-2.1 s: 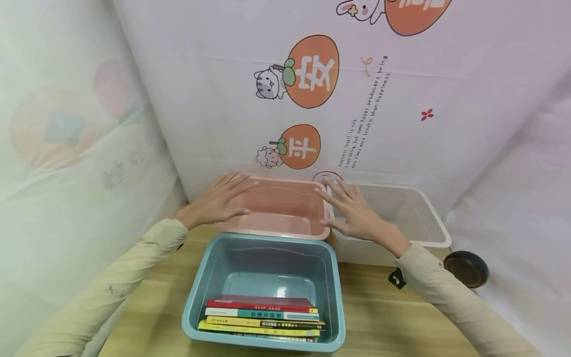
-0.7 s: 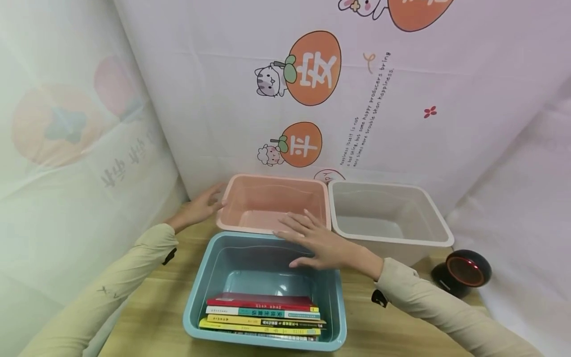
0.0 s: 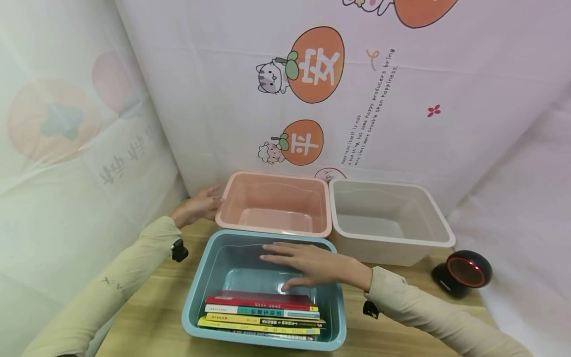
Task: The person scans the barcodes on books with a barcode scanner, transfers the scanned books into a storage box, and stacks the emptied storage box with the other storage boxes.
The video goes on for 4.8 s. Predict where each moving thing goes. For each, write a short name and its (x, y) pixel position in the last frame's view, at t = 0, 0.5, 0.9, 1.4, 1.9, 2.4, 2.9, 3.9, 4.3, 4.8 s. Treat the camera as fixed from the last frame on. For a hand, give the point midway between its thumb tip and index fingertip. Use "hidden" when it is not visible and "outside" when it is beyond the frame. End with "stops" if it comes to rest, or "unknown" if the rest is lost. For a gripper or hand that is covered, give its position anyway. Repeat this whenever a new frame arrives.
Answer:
red book: (261, 299) (261, 299) (260, 291) (260, 288) (262, 279) (265, 270) (269, 257) (271, 254) (277, 239) (282, 245)
right hand: (278, 275) (285, 303) (291, 297) (286, 285) (287, 271) (288, 257) (295, 244) (295, 238) (304, 223) (308, 229)

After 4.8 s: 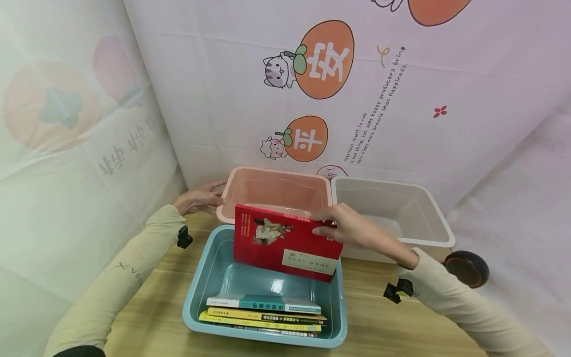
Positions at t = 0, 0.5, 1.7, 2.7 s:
red book: (287, 243) (272, 265) (329, 242) (430, 246)
right hand: (314, 227) (292, 244) (353, 206) (463, 208)

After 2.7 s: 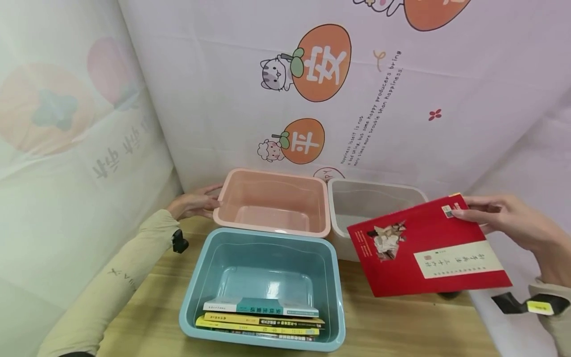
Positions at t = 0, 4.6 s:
red book: (426, 248) (400, 212)
right hand: (458, 210) (454, 188)

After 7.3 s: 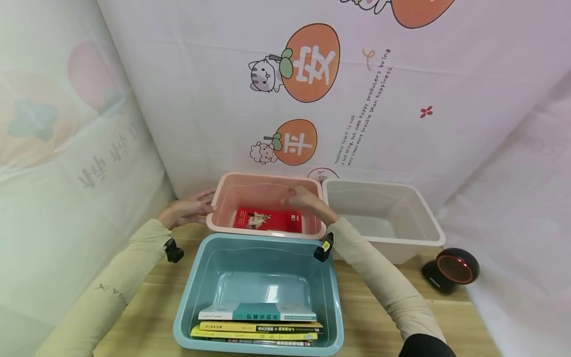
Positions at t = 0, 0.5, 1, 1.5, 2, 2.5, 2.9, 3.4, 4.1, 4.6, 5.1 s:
teal and white illustrated book: (257, 312) (257, 312) (257, 312) (257, 312) (257, 312) (255, 310) (254, 307) (256, 287) (263, 279) (271, 264) (302, 239)
right hand: (290, 196) (284, 207) (279, 231) (294, 277) (300, 313) (298, 317) (299, 306) (297, 281) (295, 260) (305, 237) (340, 212)

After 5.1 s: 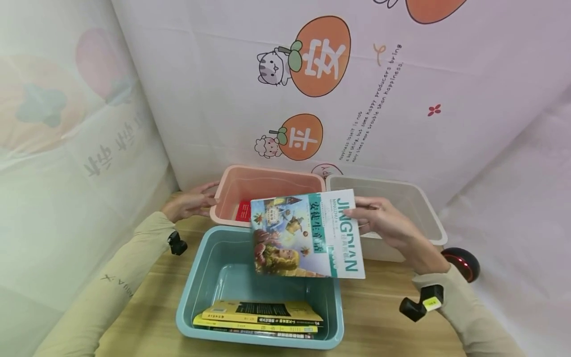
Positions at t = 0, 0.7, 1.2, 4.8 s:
teal and white illustrated book: (306, 235) (368, 216) hidden hidden
right hand: (346, 209) (417, 192) unknown

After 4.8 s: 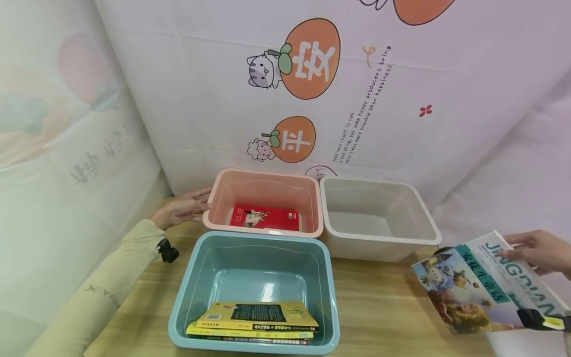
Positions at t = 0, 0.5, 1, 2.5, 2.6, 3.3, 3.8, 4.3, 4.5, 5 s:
teal and white illustrated book: hidden hidden (462, 281) (364, 198) (356, 196) (315, 192) (299, 195) (280, 198) (275, 202) (271, 211)

